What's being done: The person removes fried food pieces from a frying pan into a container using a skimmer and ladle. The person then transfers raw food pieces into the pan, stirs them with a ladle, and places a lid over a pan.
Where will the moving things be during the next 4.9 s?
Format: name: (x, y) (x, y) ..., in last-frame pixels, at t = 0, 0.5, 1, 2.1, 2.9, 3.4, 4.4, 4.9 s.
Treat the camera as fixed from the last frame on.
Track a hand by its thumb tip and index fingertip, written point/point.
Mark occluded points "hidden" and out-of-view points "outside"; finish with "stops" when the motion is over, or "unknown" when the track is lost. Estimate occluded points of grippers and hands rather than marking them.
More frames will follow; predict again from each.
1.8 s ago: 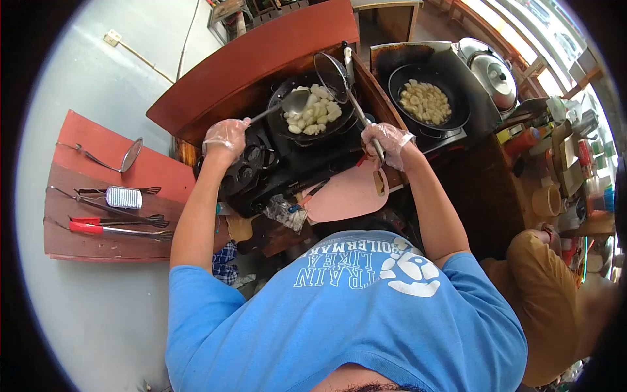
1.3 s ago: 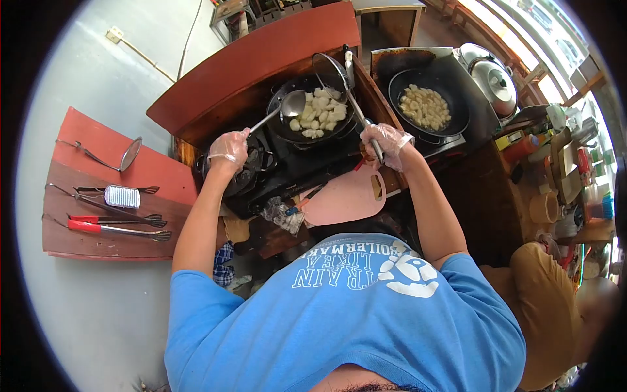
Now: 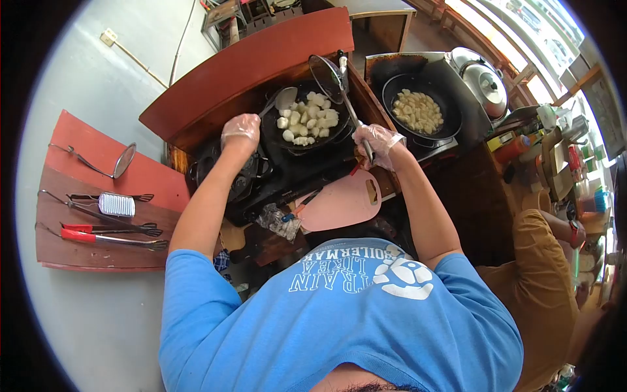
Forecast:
metal ladle with pink handle: (273, 104) (273, 118) (259, 105) (273, 124) (300, 116) (274, 105) (262, 135) (278, 126)
long-handled wire mesh skimmer: (343, 95) (331, 100) (332, 103) (327, 106) (335, 100) (338, 101) (332, 117) (335, 116)
batch of white fried food pieces: (309, 119) (307, 122) (304, 125) (305, 120) (301, 122) (292, 123) (303, 123) (308, 120)
left hand: (256, 116)/(252, 124) (253, 128)/(254, 128) (237, 119)/(237, 120) (248, 133)/(255, 127) (276, 127)/(275, 127) (244, 109)/(250, 108) (241, 142)/(242, 142) (258, 138)/(260, 131)
right hand: (356, 132)/(360, 139) (344, 140)/(349, 144) (341, 138)/(345, 142) (358, 135)/(364, 141) (360, 126)/(365, 132) (351, 136)/(354, 142) (352, 151)/(356, 158) (354, 145)/(359, 153)

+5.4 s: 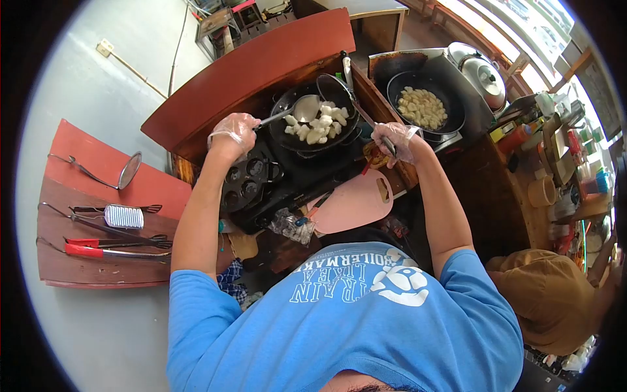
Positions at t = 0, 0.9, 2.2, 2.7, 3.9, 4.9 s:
metal ladle with pink handle: (288, 113) (287, 143) (280, 106) (286, 143) (286, 116) (276, 108)
long-handled wire mesh skimmer: (353, 104) (348, 109) (359, 102) (354, 111) (347, 119) (348, 119)
left hand: (250, 129)/(258, 121) (260, 147)/(261, 148) (253, 120)/(255, 119) (260, 148)/(264, 145) (260, 131)/(262, 128) (262, 126)/(258, 134)
right hand: (375, 131)/(379, 139) (374, 136)/(373, 144) (381, 124)/(380, 127) (379, 144)/(376, 150) (378, 136)/(367, 145) (377, 133)/(366, 142)

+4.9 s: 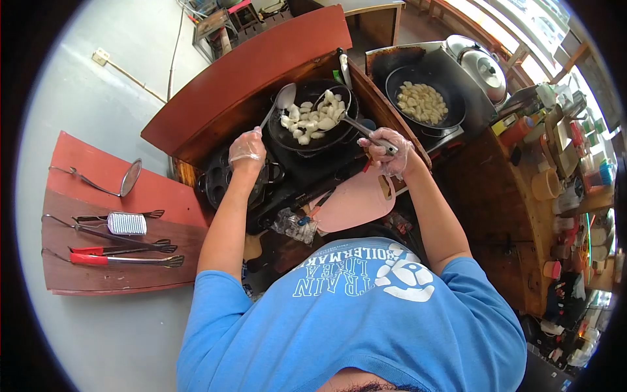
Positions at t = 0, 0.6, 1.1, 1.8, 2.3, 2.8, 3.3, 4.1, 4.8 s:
metal ladle with pink handle: (273, 109) (274, 111) (269, 108) (292, 145) (286, 126) (295, 102) (267, 125) (306, 137) (277, 118)
long-handled wire mesh skimmer: (345, 118) (346, 117) (348, 117) (357, 113) (352, 115) (344, 119) (344, 116) (351, 110) (350, 124)
batch of white fried food pieces: (312, 118) (314, 117) (318, 118) (328, 116) (325, 114) (318, 115) (319, 111) (325, 102) (331, 113)
left hand: (259, 128)/(257, 136) (256, 128)/(253, 137) (248, 127)/(250, 124) (264, 151)/(266, 149) (257, 139)/(259, 132) (263, 126)/(265, 115) (243, 134)/(244, 134) (287, 148)/(287, 145) (259, 139)/(258, 136)
right hand: (375, 131)/(365, 140) (374, 131)/(366, 140) (375, 133)/(366, 141) (385, 139)/(382, 146) (383, 135)/(374, 143) (378, 134)/(365, 142) (380, 141)/(365, 146) (395, 139)/(375, 147) (392, 153)/(377, 160)

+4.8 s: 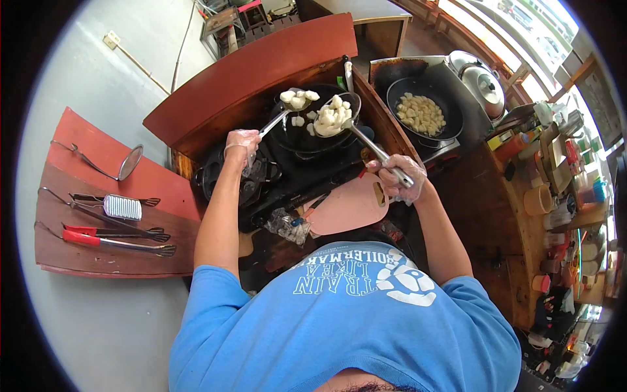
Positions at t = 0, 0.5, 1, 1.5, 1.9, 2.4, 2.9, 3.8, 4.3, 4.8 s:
metal ladle with pink handle: (279, 118) (286, 112) (269, 123) (299, 146) (299, 133) (286, 115) (288, 113) (288, 96) (275, 135) (293, 146)
long-handled wire mesh skimmer: (351, 127) (330, 124) (336, 123) (341, 104) (347, 121) (347, 130) (333, 132) (330, 132) (339, 125) (342, 126)
batch of white fried food pieces: (332, 117) (312, 113) (316, 111) (322, 91) (325, 108) (330, 117) (315, 114) (313, 117) (322, 109) (326, 110)
left hand: (260, 136)/(259, 134) (266, 135)/(265, 128) (252, 142)/(252, 141) (279, 157)/(279, 154) (291, 141)/(288, 139) (268, 134)/(267, 129) (263, 128)/(263, 125) (262, 122)/(263, 113) (250, 151)/(252, 146) (268, 156)/(269, 152)
right hand: (389, 158)/(374, 164) (367, 159)/(352, 163) (373, 158)/(358, 161) (385, 145)/(365, 147) (388, 159)/(371, 163) (380, 165)/(365, 168) (363, 170)/(353, 171) (365, 175)/(363, 179) (375, 170)/(364, 171) (378, 167)/(367, 168)

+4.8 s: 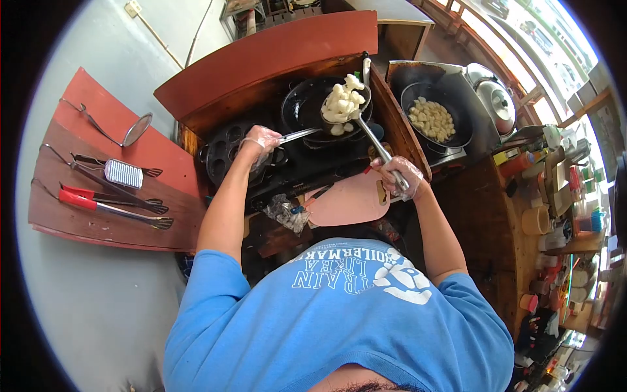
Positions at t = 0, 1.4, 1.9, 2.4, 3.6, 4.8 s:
metal ladle with pink handle: (304, 133) (301, 91) (299, 121) (307, 130) stops
long-handled wire mesh skimmer: (358, 119) (343, 120) (347, 123) (341, 124) (332, 127) (355, 130)
batch of white fried food pieces: (344, 101) (333, 101) (339, 102) (340, 101) (344, 106) (360, 106)
left hand: (277, 140)/(279, 136) (278, 114)/(276, 110) (282, 130)/(279, 133) (336, 143)/(340, 154) (318, 144)/(318, 148) (356, 162)/(353, 171)
right hand: (388, 163)/(376, 163) (365, 165)/(355, 161) (362, 170)/(353, 166) (345, 160)/(343, 162) (539, 236)/(526, 233) (540, 231)/(529, 224)

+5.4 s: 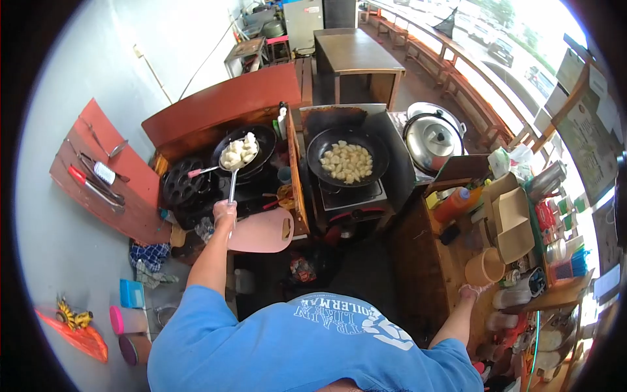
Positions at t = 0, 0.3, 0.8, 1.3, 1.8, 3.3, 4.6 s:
long-handled wire mesh skimmer: (234, 173) (235, 172) (230, 171) (218, 155) (218, 148) (206, 146) (183, 131)
orange plastic container: (485, 268) (485, 266) (483, 266) (480, 271) (452, 268) (243, 146) (238, 143)
batch of white fried food pieces: (239, 152) (241, 153) (233, 148) (220, 130) (223, 123) (216, 126) (194, 124)
left hand: (235, 198)/(232, 205) (234, 200)/(234, 204) (232, 198)/(232, 203) (221, 185)/(221, 184) (219, 181)/(216, 178) (192, 177)/(193, 173) (168, 147)/(168, 148)
right hand: (491, 280)/(485, 271) (493, 278)/(486, 267) (485, 267)/(484, 263) (486, 274)/(484, 269) (465, 283)/(461, 278) (254, 141)/(273, 150) (238, 122)/(250, 130)

